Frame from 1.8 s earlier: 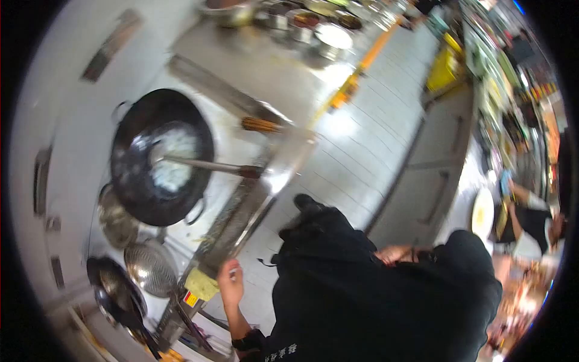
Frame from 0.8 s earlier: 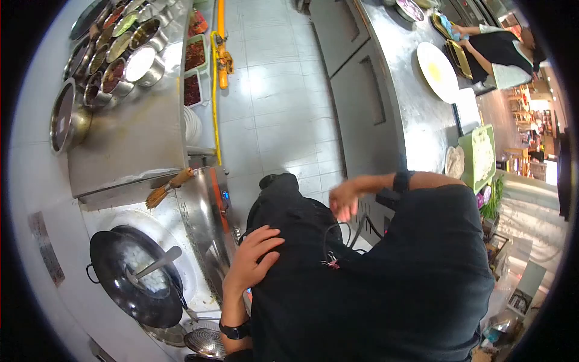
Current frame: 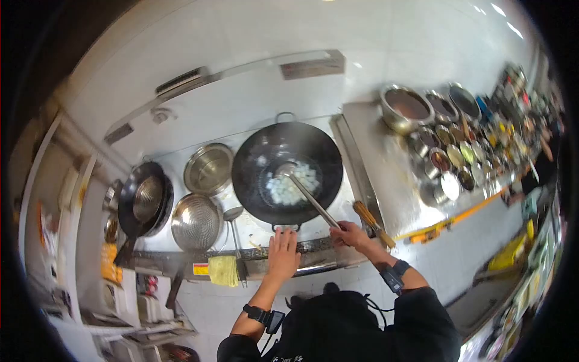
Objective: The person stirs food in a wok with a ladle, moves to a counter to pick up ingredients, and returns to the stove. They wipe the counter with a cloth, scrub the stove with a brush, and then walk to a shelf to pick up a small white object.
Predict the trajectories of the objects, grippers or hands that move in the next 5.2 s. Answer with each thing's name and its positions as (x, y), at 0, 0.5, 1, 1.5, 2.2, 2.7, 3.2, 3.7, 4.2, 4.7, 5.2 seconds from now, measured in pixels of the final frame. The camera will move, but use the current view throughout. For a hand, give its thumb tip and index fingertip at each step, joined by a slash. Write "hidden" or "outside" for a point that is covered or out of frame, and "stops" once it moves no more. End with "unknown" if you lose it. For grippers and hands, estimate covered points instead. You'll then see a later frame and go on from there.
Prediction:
long-handled steel ladle: (309, 198) (321, 185) (362, 215) (329, 204) (326, 202) (325, 203) (325, 203) (327, 205) (320, 205) (319, 200) (322, 208)
left hand: (299, 255)/(294, 234) (297, 249)/(292, 233) (299, 254)/(294, 233) (297, 255)/(297, 233) (292, 245)/(293, 232) (267, 217)/(268, 215) (199, 196)/(201, 197) (118, 198)/(118, 198) (74, 222)/(76, 223) (273, 240)/(273, 234) (297, 230)/(294, 230)
right hand: (334, 231)/(336, 232) (361, 230)/(360, 227) (410, 244)/(411, 236) (358, 245)/(361, 242) (339, 247)/(346, 251) (341, 246)/(345, 252) (342, 246)/(346, 250) (342, 245)/(347, 248) (339, 244)/(345, 249) (337, 245)/(341, 249) (339, 256)/(342, 258)

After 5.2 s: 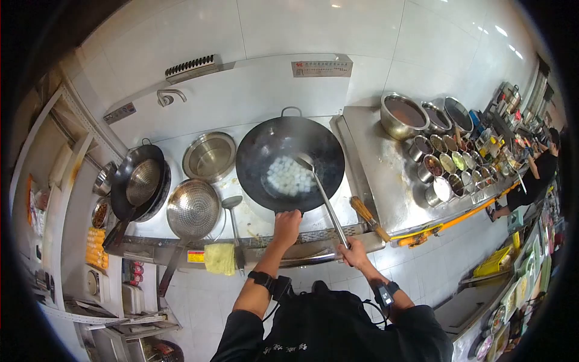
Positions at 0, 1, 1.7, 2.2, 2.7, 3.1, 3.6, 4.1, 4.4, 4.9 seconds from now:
long-handled steel ladle: (325, 199) (324, 198) (333, 211) (310, 190) (308, 181) (314, 196) stops
right hand: (340, 245)/(342, 248) (335, 250)/(337, 252) (374, 239)/(380, 233) (331, 235)/(339, 232) (323, 226)/(327, 218) (338, 227)/(341, 225) (351, 258)/(346, 263) (356, 249)/(349, 250) (356, 253)/(349, 253) (342, 281)/(342, 285)

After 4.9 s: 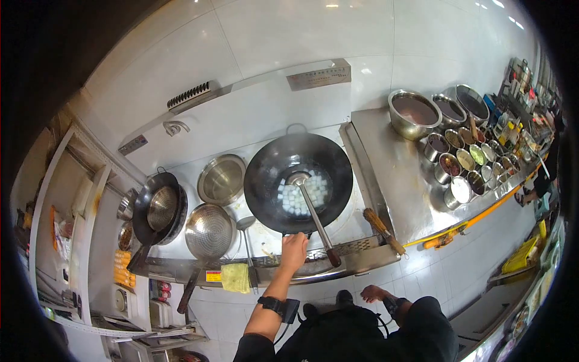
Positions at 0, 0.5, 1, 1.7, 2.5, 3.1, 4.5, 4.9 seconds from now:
long-handled steel ladle: (315, 217) (310, 219) (318, 219) (321, 233) (320, 236) (318, 232) stops
right hand: (360, 294)/(360, 297) (330, 249)/(330, 248) (342, 268)/(348, 262) (347, 280)/(351, 277) (343, 283)/(348, 281) (343, 282)/(348, 279) (342, 283)/(346, 283) (341, 284)/(345, 284)

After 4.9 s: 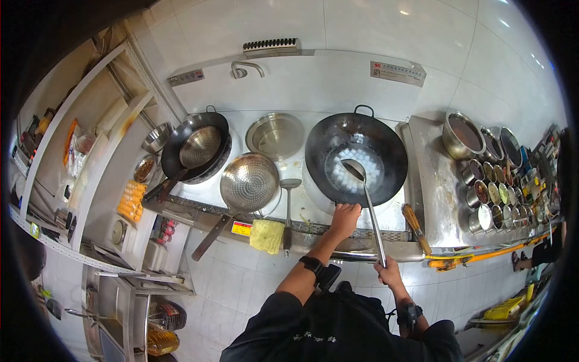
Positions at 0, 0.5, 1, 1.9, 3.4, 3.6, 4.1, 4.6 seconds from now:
long-handled steel ladle: (371, 210) (369, 210) (373, 213) (376, 191) (382, 188) (383, 194) stops
right hand: (376, 265)/(379, 266) (374, 264)/(379, 264) (386, 266)/(389, 263) (382, 233)/(388, 231) (387, 231)/(393, 230) (390, 238)/(395, 236) (390, 243)/(395, 240) (390, 244)/(394, 240)

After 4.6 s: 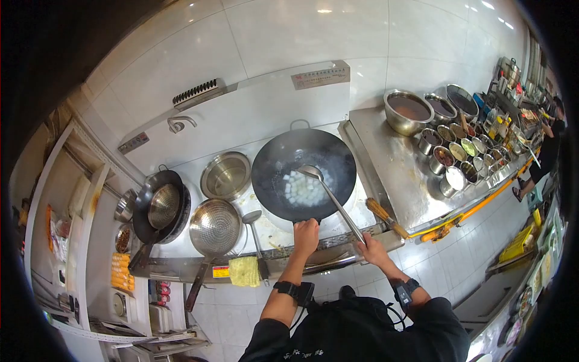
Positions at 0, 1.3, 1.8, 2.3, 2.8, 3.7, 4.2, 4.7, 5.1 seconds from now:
long-handled steel ladle: (337, 204) (335, 205) (337, 208) (349, 227) (326, 196) (329, 198) stops
right hand: (359, 244)/(362, 239) (359, 245)/(362, 239) (363, 248)/(364, 242) (391, 253)/(391, 245) (355, 227)/(362, 221) (353, 239)/(359, 235) stops

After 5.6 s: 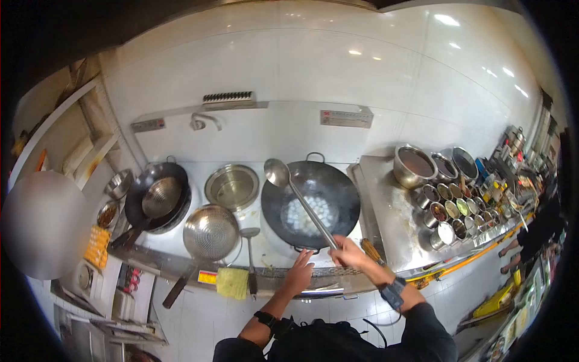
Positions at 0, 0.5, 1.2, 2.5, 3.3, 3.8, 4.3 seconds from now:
long-handled steel ladle: (304, 204) (243, 201) (293, 114) (327, 173) (337, 236) stops
left hand: (310, 271)/(314, 262) (255, 294)/(253, 287) (288, 282)/(289, 271) (308, 267)/(311, 254) (315, 255)/(314, 254) stops
right hand: (329, 253)/(328, 250) (254, 211)/(254, 215) (307, 110)/(307, 114) (345, 215)/(346, 211) (342, 285)/(343, 282) stops

